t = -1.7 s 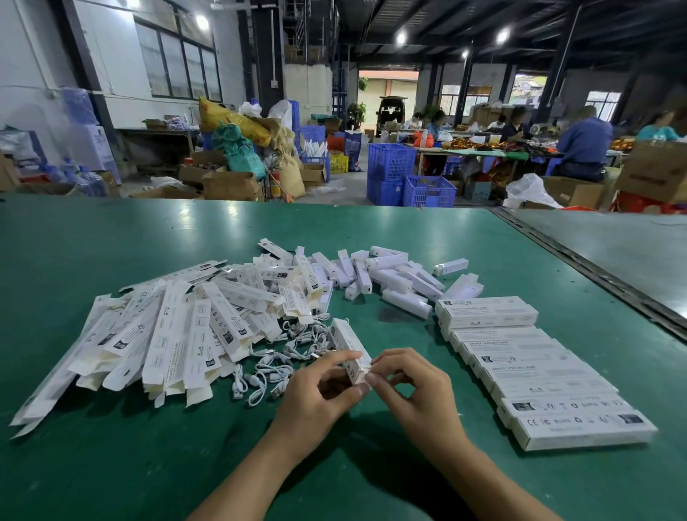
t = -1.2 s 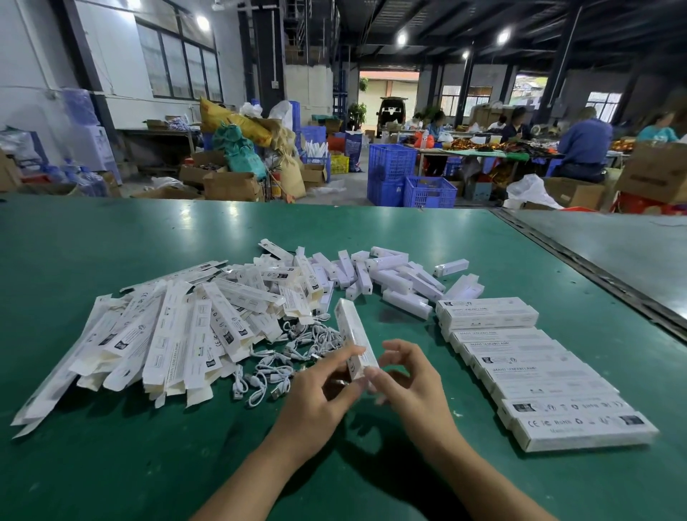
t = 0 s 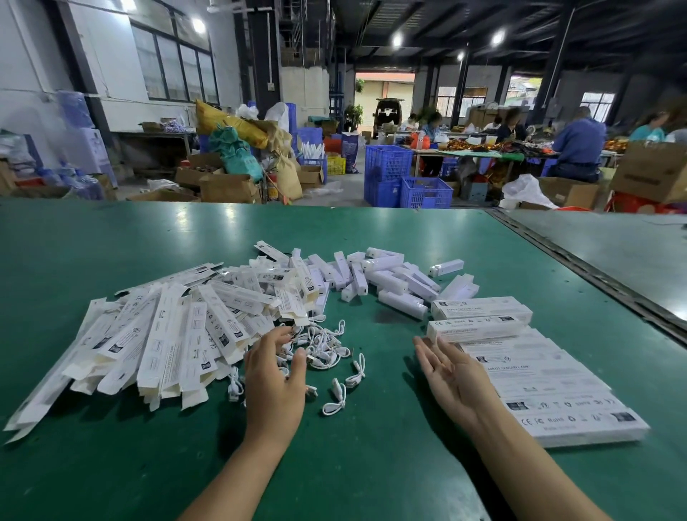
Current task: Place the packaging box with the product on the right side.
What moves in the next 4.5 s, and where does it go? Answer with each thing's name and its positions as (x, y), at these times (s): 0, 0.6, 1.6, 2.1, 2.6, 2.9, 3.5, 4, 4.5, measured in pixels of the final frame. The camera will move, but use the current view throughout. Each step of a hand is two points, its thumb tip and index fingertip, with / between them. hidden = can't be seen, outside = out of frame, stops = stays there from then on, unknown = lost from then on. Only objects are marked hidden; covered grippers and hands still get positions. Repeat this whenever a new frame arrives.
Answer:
white packaging box: (476, 329) (488, 330) (496, 325) stops
white packaging box: (193, 347) (193, 347) (180, 330) (205, 327) (341, 326) (372, 346) (395, 377) (393, 372) (369, 343)
left hand: (299, 350)/(295, 332) (294, 353)/(286, 334) (207, 368)/(179, 349) (208, 361)/(198, 348) (316, 356)/(313, 341) (360, 391)/(351, 353) (367, 412)/(375, 387) (358, 388)/(372, 370) (360, 387)/(368, 352)
right hand: (432, 340)/(424, 334) (434, 342)/(431, 333) (433, 347)/(459, 325) (427, 348)/(439, 326) (396, 362)/(389, 344) (381, 359)/(367, 347) (403, 346)/(389, 350) (404, 346)/(387, 350) (377, 355)/(385, 360)

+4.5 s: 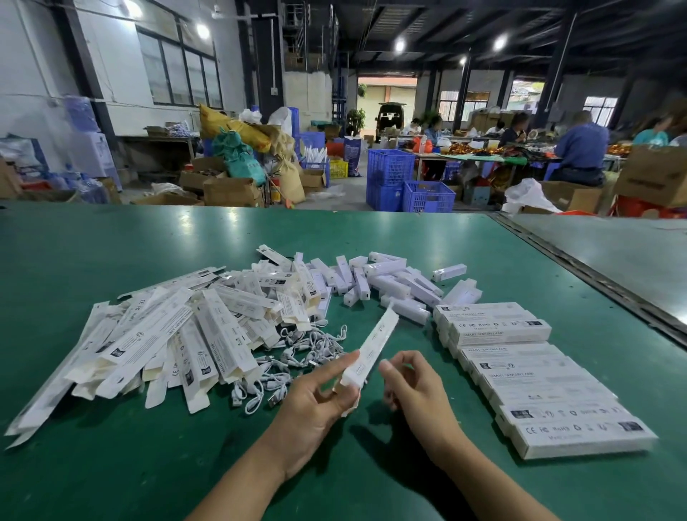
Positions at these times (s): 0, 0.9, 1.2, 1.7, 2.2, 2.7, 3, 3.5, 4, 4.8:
white packaging box: (370, 350) (358, 363) (354, 360) (354, 355) (355, 355) (355, 355) (356, 355) (331, 351) (301, 353) (294, 347)
left hand: (362, 394)/(370, 359) (364, 392)/(358, 378) (356, 391)/(352, 379) (345, 385)/(359, 374) (343, 385)/(358, 370) (346, 388)/(360, 376) (355, 416)/(365, 384) (274, 342)/(277, 330) (307, 354)/(309, 352) (302, 347)/(300, 355)
right hand: (379, 362)/(387, 367) (364, 395)/(371, 391) (365, 420)/(359, 392) (354, 393)/(359, 379) (358, 392)/(358, 387) (356, 390)/(362, 381) (362, 388)/(366, 378) (376, 386)/(378, 357) (374, 376)/(373, 351) (368, 328)/(382, 312)

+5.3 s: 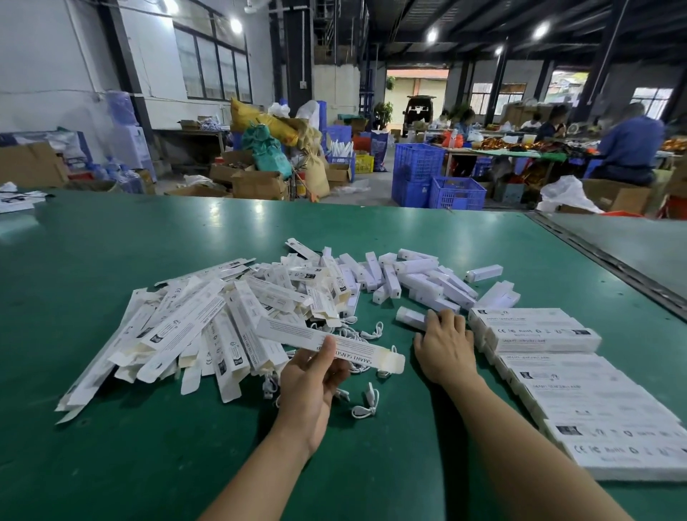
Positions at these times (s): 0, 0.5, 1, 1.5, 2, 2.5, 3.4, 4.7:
white packaging box: (328, 344) (315, 344) (322, 346) (333, 352) (348, 358) (335, 351) (325, 346) (318, 347)
white stick-shaped product: (422, 322) (430, 332) (429, 373) (423, 371) (422, 376) hidden hidden hidden
coiled white cable: (366, 403) (366, 403) (366, 403) (366, 403) (366, 403) (366, 403) (366, 403) (418, 404)
left hand: (333, 342)/(331, 350) (326, 343)/(324, 344) (339, 350)/(335, 350) (355, 359)/(355, 352) (366, 365)/(363, 356) (349, 354)/(348, 351) (338, 347)/(341, 349) (330, 346)/(332, 351)
right hand: (420, 330)/(430, 317) (430, 344)/(437, 332) (420, 389)/(425, 373) (421, 386)/(410, 363) (430, 385)/(436, 351) (424, 356)/(422, 350) (414, 381)/(405, 368) (417, 411)/(407, 392)

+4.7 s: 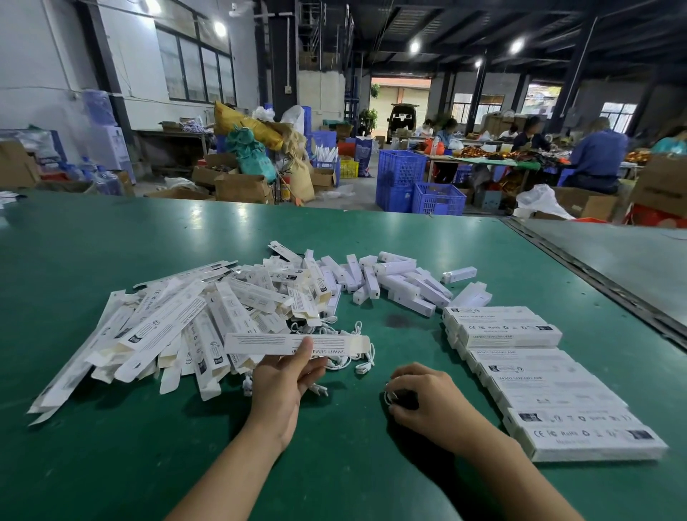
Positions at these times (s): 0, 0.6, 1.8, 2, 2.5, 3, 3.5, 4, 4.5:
white packaging box: (297, 345) (299, 345) (319, 352) (315, 352) (321, 353) (336, 346) (355, 342) (343, 340) (341, 345)
coiled white cable: (393, 397) (392, 391) (384, 365) (382, 369) hidden hidden hidden hidden hidden
left hand: (308, 343)/(311, 349) (309, 343)/(308, 350) (339, 360)/(337, 354) (337, 359)/(335, 354) (340, 362)/(338, 355) (345, 360)/(297, 310) (377, 387)/(365, 335) (364, 372)/(361, 341) (354, 367)/(357, 350)
right hand: (392, 404)/(383, 387) (380, 393)/(385, 388) (377, 375)/(389, 350) (379, 381)/(386, 337) (375, 382)/(382, 351) (367, 385)/(374, 391) (381, 379)/(390, 386) (380, 388)/(373, 380) (367, 414)/(352, 374)

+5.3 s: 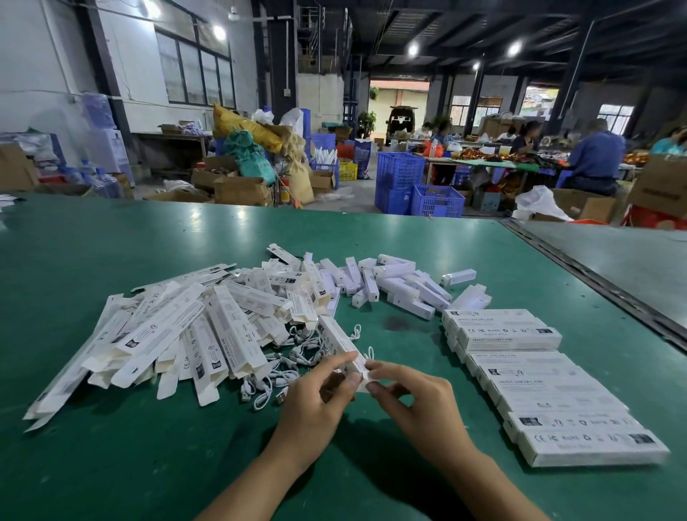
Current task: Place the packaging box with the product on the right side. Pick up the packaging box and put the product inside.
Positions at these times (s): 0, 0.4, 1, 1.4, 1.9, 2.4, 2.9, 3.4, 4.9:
white packaging box: (343, 347) (345, 348) (352, 353) (358, 331) (460, 317) (501, 353) (507, 351) (521, 348) (523, 349)
white packaging box: (237, 328) (237, 328) (237, 328) (237, 328) (237, 328) (237, 328) (237, 328) (237, 328) (396, 350)
left hand: (358, 377)/(362, 351) (358, 376)/(363, 352) (364, 383)/(367, 365) (368, 383)/(374, 352) (363, 397)/(372, 363) (361, 396)/(372, 389) (361, 395)/(370, 390) (338, 378)/(347, 377) (348, 366)/(358, 359)
right hand: (371, 387)/(370, 379) (372, 385)/(369, 380) (362, 388)/(373, 376) (365, 385)/(351, 382) (425, 357)/(416, 349) (459, 353)/(447, 355) (439, 367)/(444, 358) (445, 360)/(455, 347) (433, 342)/(421, 330)

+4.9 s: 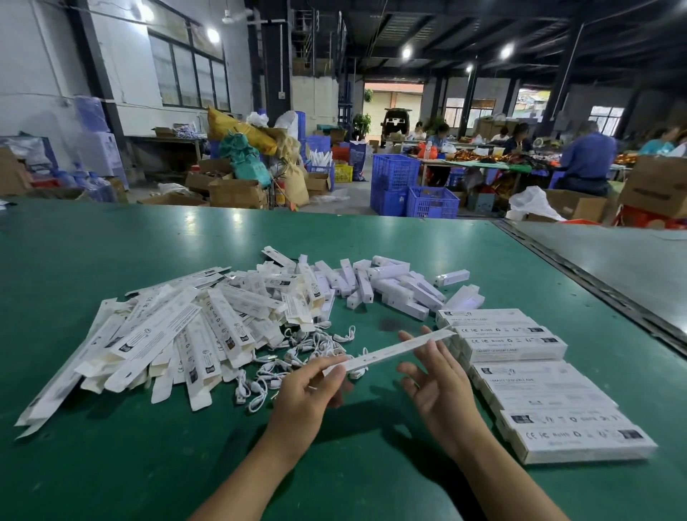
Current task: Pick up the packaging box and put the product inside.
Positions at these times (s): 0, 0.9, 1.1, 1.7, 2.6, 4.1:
white packaging box: (389, 351) (377, 401) (357, 361) (358, 341) (346, 349) (340, 346)
left hand: (342, 368)/(352, 361) (370, 415)/(376, 395) (355, 380)/(345, 366) (335, 377)/(349, 348) (361, 388)/(353, 352) (346, 376)/(350, 351)
right hand: (426, 343)/(414, 331) (403, 360)/(396, 352) (373, 373)/(399, 329) (354, 391)/(362, 350) (368, 386)/(363, 361) (360, 383)/(361, 366)

